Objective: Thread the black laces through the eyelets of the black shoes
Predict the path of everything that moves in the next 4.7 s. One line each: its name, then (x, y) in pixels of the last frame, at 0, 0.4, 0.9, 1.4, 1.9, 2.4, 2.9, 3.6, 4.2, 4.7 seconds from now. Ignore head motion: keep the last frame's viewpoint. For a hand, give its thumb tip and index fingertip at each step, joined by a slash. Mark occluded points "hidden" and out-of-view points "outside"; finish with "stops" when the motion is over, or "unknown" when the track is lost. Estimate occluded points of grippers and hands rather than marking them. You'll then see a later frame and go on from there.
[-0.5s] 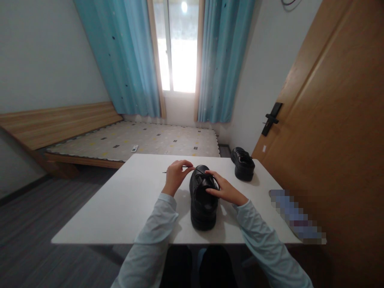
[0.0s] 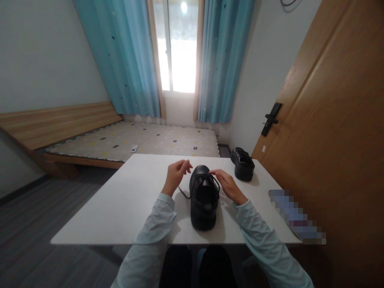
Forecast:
black shoelace: (202, 178) (207, 176) (208, 176) (208, 176) (209, 176) (211, 175) (211, 176) (214, 176) (216, 171) (218, 169)
left hand: (189, 161)/(192, 169) (197, 171)/(200, 169) (197, 175)/(202, 174) stops
right hand: (215, 174)/(209, 173) (214, 175)/(213, 176) (212, 177)/(212, 177) (211, 176)/(213, 178) (213, 174)/(216, 176) (215, 177)/(218, 173) (215, 175)/(216, 176) (216, 178)/(219, 180) (227, 168)/(228, 171) (228, 166)/(231, 166)

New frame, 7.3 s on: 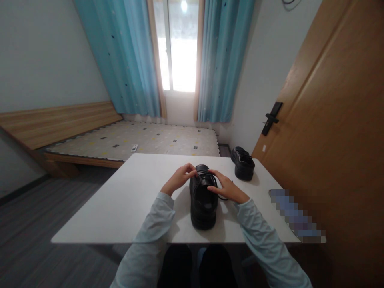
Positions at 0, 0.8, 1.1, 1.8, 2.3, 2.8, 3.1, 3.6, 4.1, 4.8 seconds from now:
black shoelace: (203, 174) (199, 172) (196, 170) (200, 173) (197, 172) (192, 167) (190, 165) (189, 162) (189, 183) (210, 175)
left hand: (197, 172)/(195, 174) (196, 170)/(191, 167) (195, 169)/(190, 168) (196, 178)/(196, 174) (194, 174)/(191, 169) (187, 164)/(183, 161) (183, 160)/(180, 158) (180, 158)/(176, 155) (178, 156)/(177, 155) (200, 172)/(204, 167)

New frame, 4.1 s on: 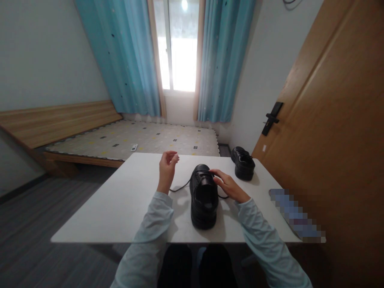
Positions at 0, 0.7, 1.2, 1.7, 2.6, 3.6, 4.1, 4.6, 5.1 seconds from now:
black shoelace: (189, 182) (210, 175) (211, 174) (211, 174) (214, 172) (227, 169) (225, 177) (216, 177) (203, 169)
left hand: (178, 156)/(176, 154) (200, 172)/(204, 166) (200, 172)/(203, 171) (197, 169)/(200, 169) (198, 170)/(200, 172) (195, 168)/(197, 170) (196, 168)/(197, 170) stops
right hand: (213, 178)/(208, 172) (214, 175)/(212, 175) (213, 175)/(212, 176) (213, 174)/(212, 173) (218, 174)/(220, 173) (256, 160)/(258, 159) (232, 164)/(231, 163) (212, 177)/(211, 167) (206, 185)/(205, 169)

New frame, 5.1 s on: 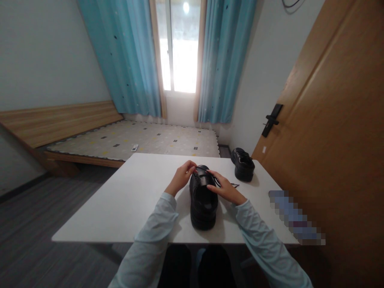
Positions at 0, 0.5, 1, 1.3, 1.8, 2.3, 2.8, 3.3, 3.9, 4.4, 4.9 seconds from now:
black shoelace: (204, 170) (203, 173) (196, 174) (193, 169) (183, 164) (173, 167) (183, 178) (186, 177) (182, 171) (175, 167) (170, 172)
left hand: (195, 167)/(196, 169) (195, 175)/(196, 176) (191, 175)/(193, 177) (187, 167)/(187, 169) (166, 154)/(168, 157) (150, 154)/(153, 156) (190, 166)/(188, 162) (194, 177)/(192, 178) (182, 161)/(181, 168) (165, 153)/(167, 159) (151, 151)/(157, 160)

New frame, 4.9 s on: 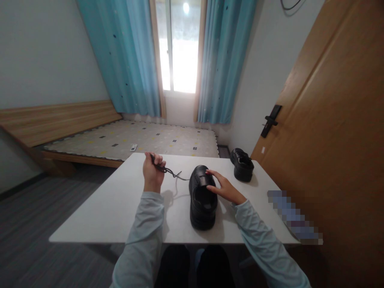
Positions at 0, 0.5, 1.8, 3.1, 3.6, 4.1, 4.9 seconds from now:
black shoelace: (165, 170) (164, 174) (137, 175) (124, 186) stops
left hand: (146, 149)/(153, 158) (154, 146)/(158, 154) (151, 178)/(143, 172) (208, 196)/(209, 191) (205, 201)/(207, 202) unknown

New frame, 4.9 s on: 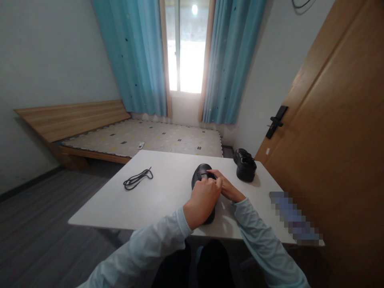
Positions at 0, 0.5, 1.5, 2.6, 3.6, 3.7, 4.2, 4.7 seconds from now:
black leather shoe: (205, 195) (205, 198) (204, 195) (202, 195) (200, 193) (199, 193) (189, 180) (156, 168)
gray insole: hidden (212, 189) (164, 144) (140, 172) (128, 174) stops
left hand: (214, 187)/(215, 183) (209, 176)/(211, 175) (156, 147)/(159, 144) (146, 191)/(144, 190) (204, 215)/(207, 204) (203, 213)/(207, 203) (190, 198)/(196, 189) (158, 183)/(162, 178)

